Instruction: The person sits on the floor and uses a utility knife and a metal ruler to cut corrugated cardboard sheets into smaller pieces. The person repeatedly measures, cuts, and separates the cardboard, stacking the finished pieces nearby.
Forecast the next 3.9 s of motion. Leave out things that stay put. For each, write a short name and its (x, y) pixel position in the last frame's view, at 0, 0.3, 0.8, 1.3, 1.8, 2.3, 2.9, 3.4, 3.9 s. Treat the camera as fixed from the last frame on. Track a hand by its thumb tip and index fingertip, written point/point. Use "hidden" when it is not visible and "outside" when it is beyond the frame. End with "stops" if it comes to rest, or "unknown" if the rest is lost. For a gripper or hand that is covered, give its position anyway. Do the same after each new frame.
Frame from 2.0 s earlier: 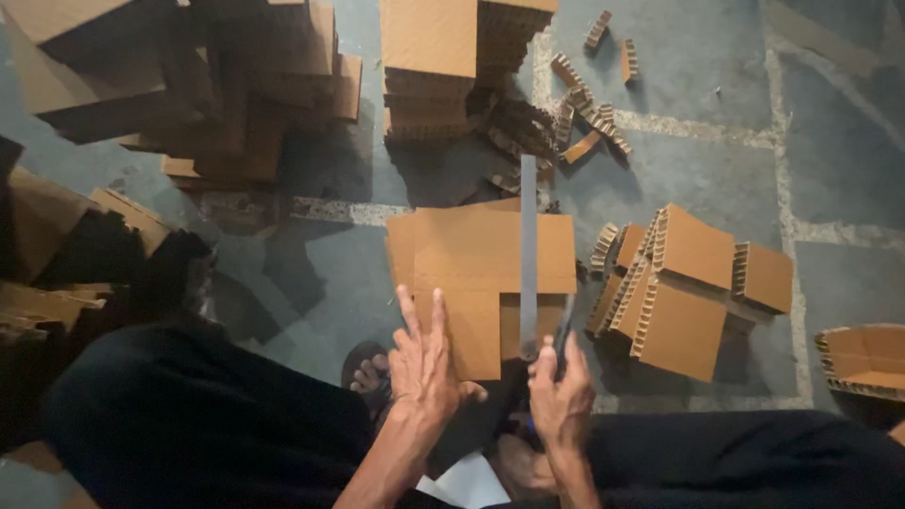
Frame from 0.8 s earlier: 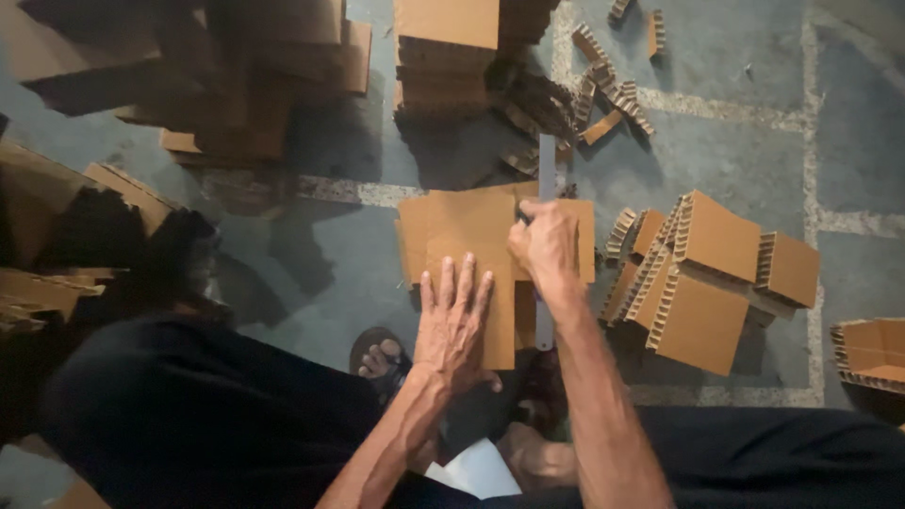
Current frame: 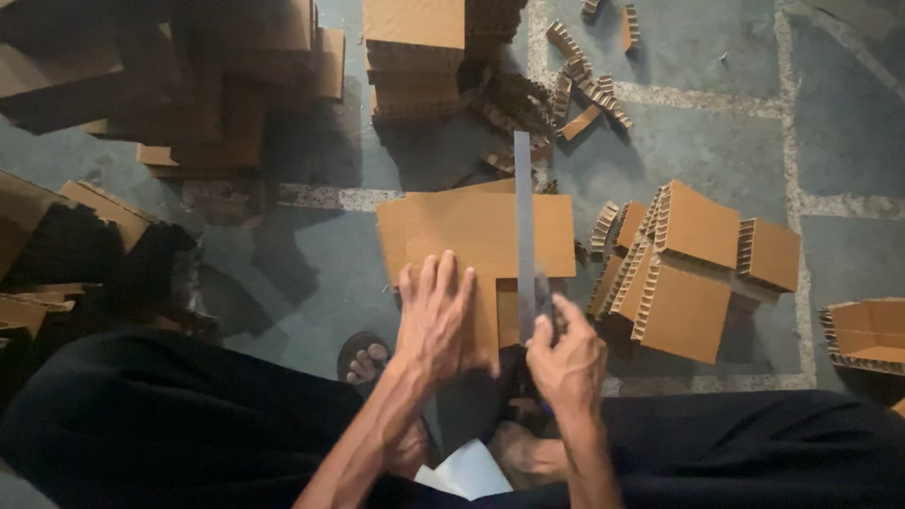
metal ruler: (525, 240) (531, 238) (504, 247) (503, 248) (503, 248) (502, 250) (500, 252) (502, 257) (499, 260)
dark utility knife: (544, 311) (542, 310) (526, 315) (524, 315) (524, 315) (523, 315) (530, 271) (519, 233) (528, 309)
left hand: (486, 372)/(464, 271) (497, 284)/(479, 198) (498, 288)/(476, 197) (495, 289)/(475, 198) (498, 288)/(493, 209) (496, 291)/(497, 214) (496, 287)/(495, 210) (487, 277)/(500, 215) (492, 292)/(499, 218)
right hand: (544, 320)/(556, 300) (525, 294)/(540, 292) (509, 306)/(518, 297) (508, 306)/(517, 297) (507, 307)/(516, 300) (506, 308)/(516, 297) (522, 267)/(535, 241) (517, 229)/(519, 207) (525, 308)/(524, 285)

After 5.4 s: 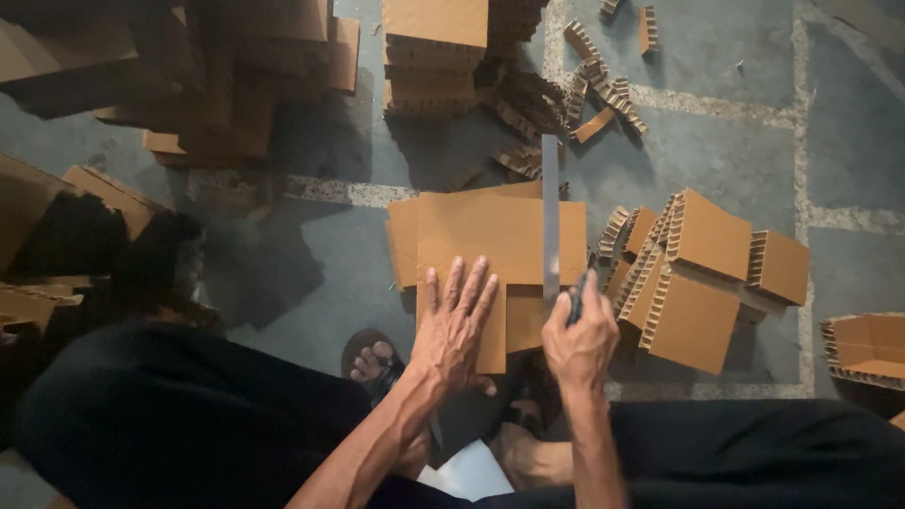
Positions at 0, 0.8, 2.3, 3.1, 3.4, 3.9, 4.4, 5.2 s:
metal ruler: (552, 243) (548, 239) (538, 226) (540, 230) (546, 234) (572, 239) (562, 254) (654, 272)
dark utility knife: (575, 305) (533, 237) (519, 245) (510, 234) (517, 277) (582, 318) (594, 330) (673, 343)
L-shaped cardboard sheet: (486, 266) (486, 266) (486, 266) (486, 266) (486, 266) (486, 266) (366, 198) (505, 317)
left hand: (488, 394)/(490, 276) (497, 398)/(492, 276) (497, 386)/(490, 273) (495, 387)/(490, 273) (495, 386)/(487, 273) (503, 339)/(422, 263) (361, 300)/(357, 293) (475, 324)/(412, 267)
right hand: (561, 291)/(591, 266) (536, 232)/(540, 214) (523, 240)/(531, 214) (517, 236)/(512, 223) (512, 282)/(512, 259) (538, 306)/(570, 293) (545, 324)/(563, 300) (638, 367)/(618, 339)

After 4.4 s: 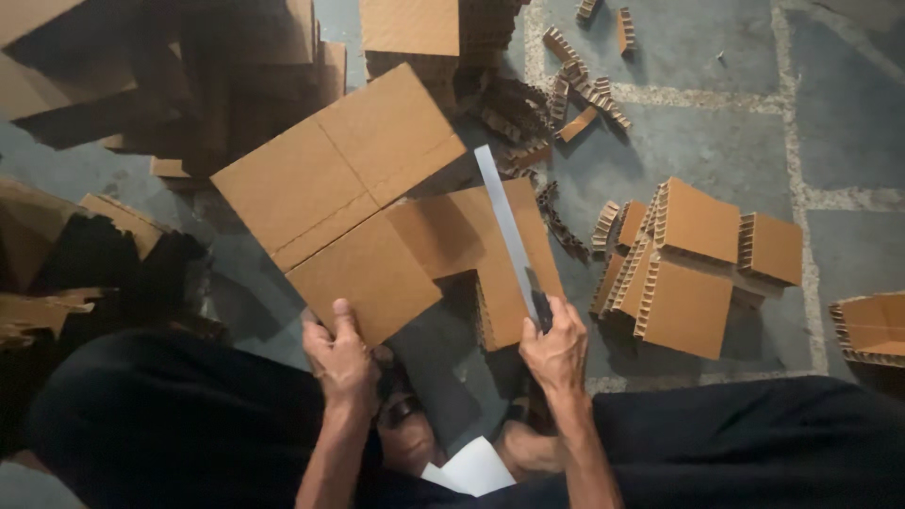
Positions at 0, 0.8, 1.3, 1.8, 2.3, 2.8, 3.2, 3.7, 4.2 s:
dark utility knife: (542, 311) (564, 298) stops
L-shaped cardboard sheet: (346, 205) (483, 313) (498, 343) (510, 372) (512, 384) (570, 396) (561, 399) (540, 395) (543, 410)
honeycomb cardboard strip: hidden hidden hidden hidden hidden (569, 420) (557, 410) (544, 370) (573, 345)
left hand: (343, 303)/(341, 296) (444, 317)/(385, 266) (484, 351)/(470, 323) (496, 389)/(489, 351) (500, 393)/(493, 352) (562, 490)/(537, 443) (557, 489)/(554, 428) (534, 461)/(533, 416) (572, 484)/(565, 435)
right hand: (529, 319)/(545, 295) (613, 354)/(594, 328) (623, 320)/(603, 297) (623, 332)/(553, 308) (591, 360)/(573, 317) (550, 461)/(563, 380) (551, 405)/(546, 386) (569, 424)/(576, 332) (557, 368)/(554, 342)

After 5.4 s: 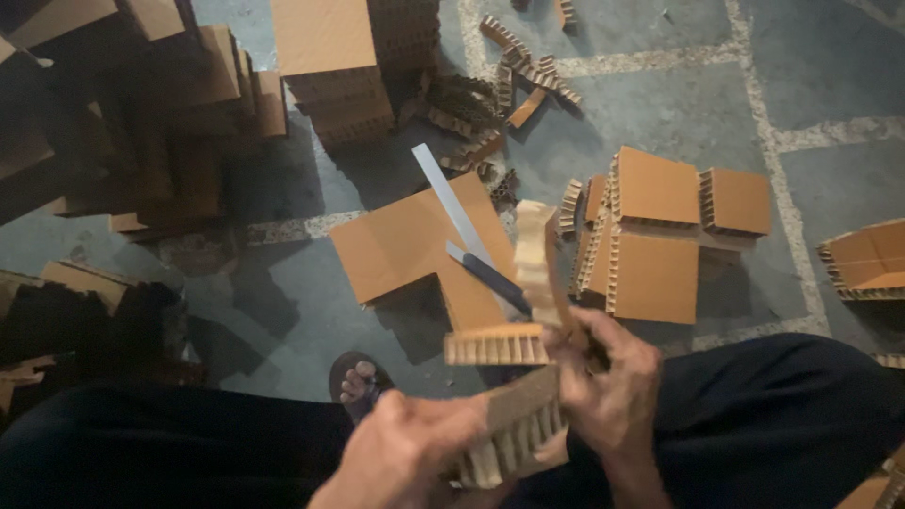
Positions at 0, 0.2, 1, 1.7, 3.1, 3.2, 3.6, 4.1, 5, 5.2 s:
L-shaped cardboard sheet: (506, 393) (508, 364) (498, 399) (512, 398) (505, 330) (507, 332) (474, 344) (476, 348) (483, 331) (496, 348)
honeycomb cardboard strip: (539, 269) (651, 228) hidden hidden hidden hidden hidden hidden hidden hidden
honeycomb cardboard strip: hidden hidden (579, 325) (632, 264) (483, 83) stops
honeycomb cardboard strip: hidden hidden hidden hidden (494, 384) (498, 383) (490, 365) (511, 361) (559, 337) (681, 283)
left hand: (510, 458)/(517, 409) (470, 452)/(480, 389) (456, 451)/(474, 416) (415, 452)/(423, 431) (481, 404)/(479, 371) (476, 405)/(481, 365) (501, 393)/(485, 364) (516, 426)/(513, 377) (506, 418)/(516, 367) (498, 445)/(508, 370)
right hand: (552, 337)/(561, 326) (598, 295)/(593, 287) (558, 326)/(569, 312) (612, 287)/(595, 289) (565, 315)/(544, 283) (563, 315)/(559, 276) (524, 397)/(517, 344) (509, 373)/(513, 340) (549, 349)/(549, 325) (626, 279)/(628, 269)

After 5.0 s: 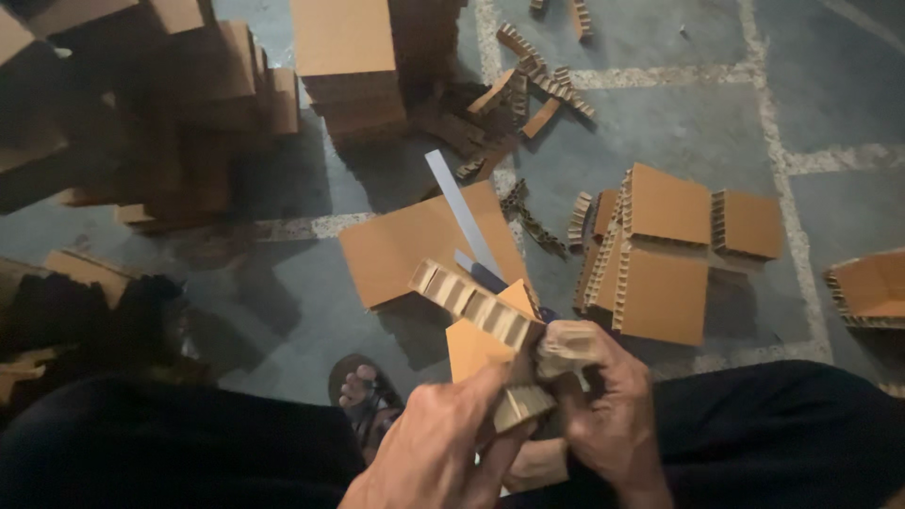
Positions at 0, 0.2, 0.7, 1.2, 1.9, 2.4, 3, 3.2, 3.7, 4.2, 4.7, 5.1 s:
metal ruler: (471, 229) (471, 229) (471, 229) (471, 229) (471, 229) (445, 229) (438, 233) (447, 232) (454, 228) (446, 238) (415, 263) (418, 273)
dark utility knife: (485, 277) (485, 277) (485, 277) (485, 277) (485, 277) (423, 256) (350, 227) (368, 218) (412, 303) (456, 311) (435, 351) (443, 358)
L-shaped cardboard sheet: (495, 344) (508, 361) (522, 329) (599, 274) hidden hidden hidden hidden hidden hidden hidden hidden
honeycomb cardboard strip: (568, 352) (692, 303) hidden hidden hidden hidden hidden hidden hidden hidden hidden hidden
left hand: (516, 433)/(528, 382) (507, 459)/(520, 385) (462, 427)/(472, 305) (630, 408)/(696, 307) (414, 295)/(397, 226) (414, 296)/(396, 225) (417, 293)/(397, 225) (416, 294)/(396, 223) (417, 295)/(396, 221) (450, 295)/(412, 210) stops
right hand: (558, 364)/(558, 339) (637, 296)/(639, 286) (567, 321)/(631, 238) (674, 333)/(674, 315) (678, 324)/(757, 342) (480, 266)/(487, 243) (437, 234)/(436, 212) (431, 219)/(434, 207) (478, 314)/(479, 313) (497, 308)/(504, 286) (479, 345)/(489, 333) (482, 348)/(487, 327)

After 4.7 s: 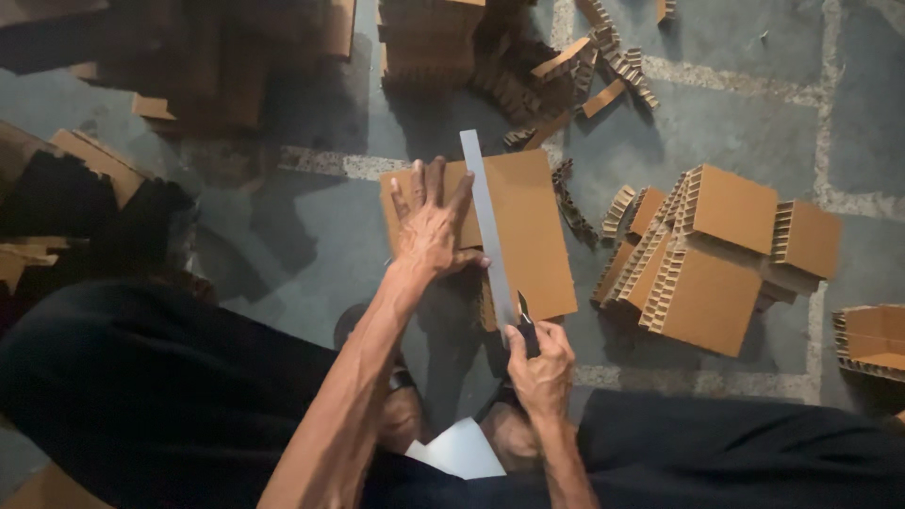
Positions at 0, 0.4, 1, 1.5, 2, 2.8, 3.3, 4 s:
metal ruler: (489, 233) (488, 251) (486, 250) (489, 249) (489, 243) stops

